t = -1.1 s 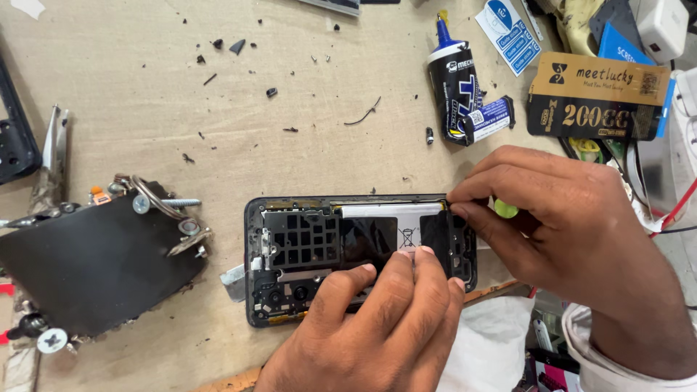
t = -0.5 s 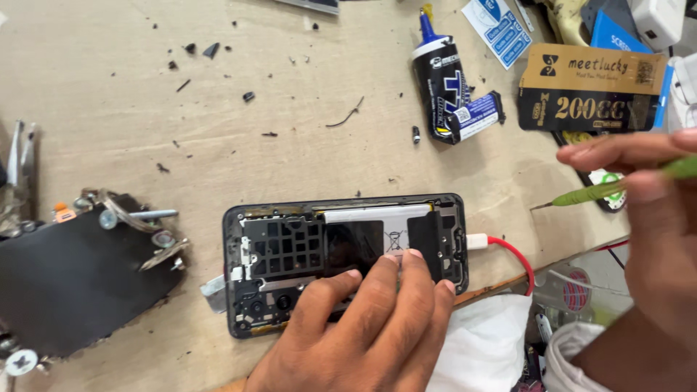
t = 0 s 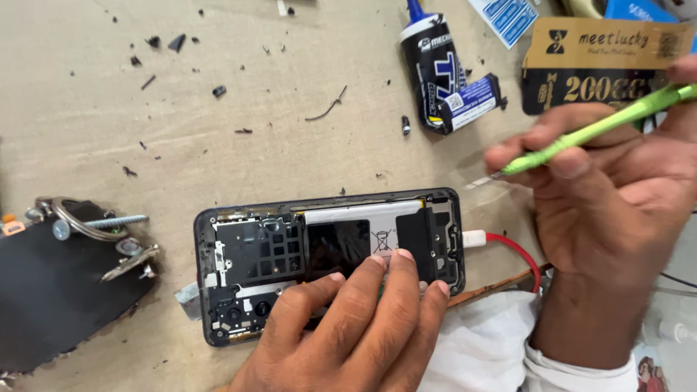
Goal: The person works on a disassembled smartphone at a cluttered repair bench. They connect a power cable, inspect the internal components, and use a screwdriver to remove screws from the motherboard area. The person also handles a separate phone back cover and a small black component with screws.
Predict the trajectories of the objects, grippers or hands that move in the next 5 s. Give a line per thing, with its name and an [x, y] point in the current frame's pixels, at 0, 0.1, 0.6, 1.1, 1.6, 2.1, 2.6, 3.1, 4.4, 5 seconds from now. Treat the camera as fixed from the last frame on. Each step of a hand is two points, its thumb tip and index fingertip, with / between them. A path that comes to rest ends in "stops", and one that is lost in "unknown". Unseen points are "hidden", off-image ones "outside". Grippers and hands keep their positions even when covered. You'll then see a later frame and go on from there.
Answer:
green precision screwdriver: [594, 131] [574, 136] [570, 136] [561, 193] [549, 183] [565, 161] [528, 190] [561, 153] [359, 2] [434, 166]
opened black smartphone: [330, 267] [329, 266] [331, 267] [333, 267] [336, 265] [339, 261] [341, 258] [343, 253] [355, 235] [360, 258]
left hand: [420, 307]/[433, 285] [421, 306]/[432, 285] [427, 303]/[433, 283] [423, 307]/[433, 282] [421, 304]/[432, 277] [418, 309]/[427, 277] [420, 310]/[425, 275] [418, 315]/[426, 275] [428, 297]/[411, 279] [424, 321]/[411, 295]
right hand: [563, 151]/[652, 73] [551, 154]/[647, 70] [544, 158]/[637, 77] [494, 182]/[507, 175] [489, 157]/[571, 126] [512, 186]/[599, 155] [479, 195]/[585, 137] [472, 161]/[597, 68] [324, 42]/[309, 16] [407, 184]/[388, 169]

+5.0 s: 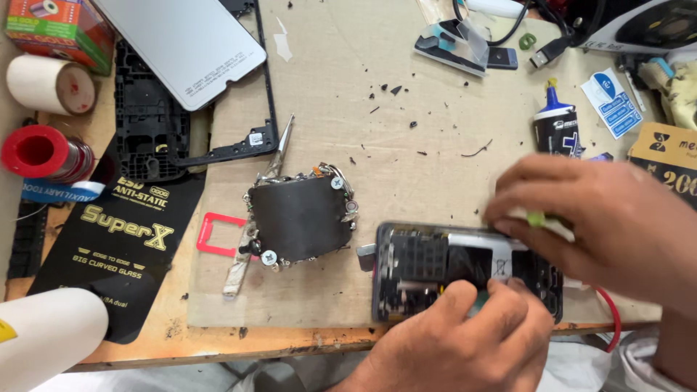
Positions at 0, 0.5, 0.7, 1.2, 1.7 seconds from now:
green precision screwdriver: [536, 219] [597, 209] [607, 203] [426, 215] [447, 160]
opened black smartphone: [468, 274] [477, 311] [482, 309] [472, 287] [477, 311]
black magnet covered with screws: [301, 217] [301, 217] [301, 217] [301, 217] [355, 192]
left hand: [513, 343]/[503, 318] [528, 355]/[530, 338] [530, 357]/[538, 338] [523, 361]/[528, 333] [367, 294]/[353, 266]
right hand: [508, 229]/[492, 214] [559, 207]/[540, 178] [562, 201]/[555, 181] [388, 245]/[375, 172] [398, 207]/[361, 142]

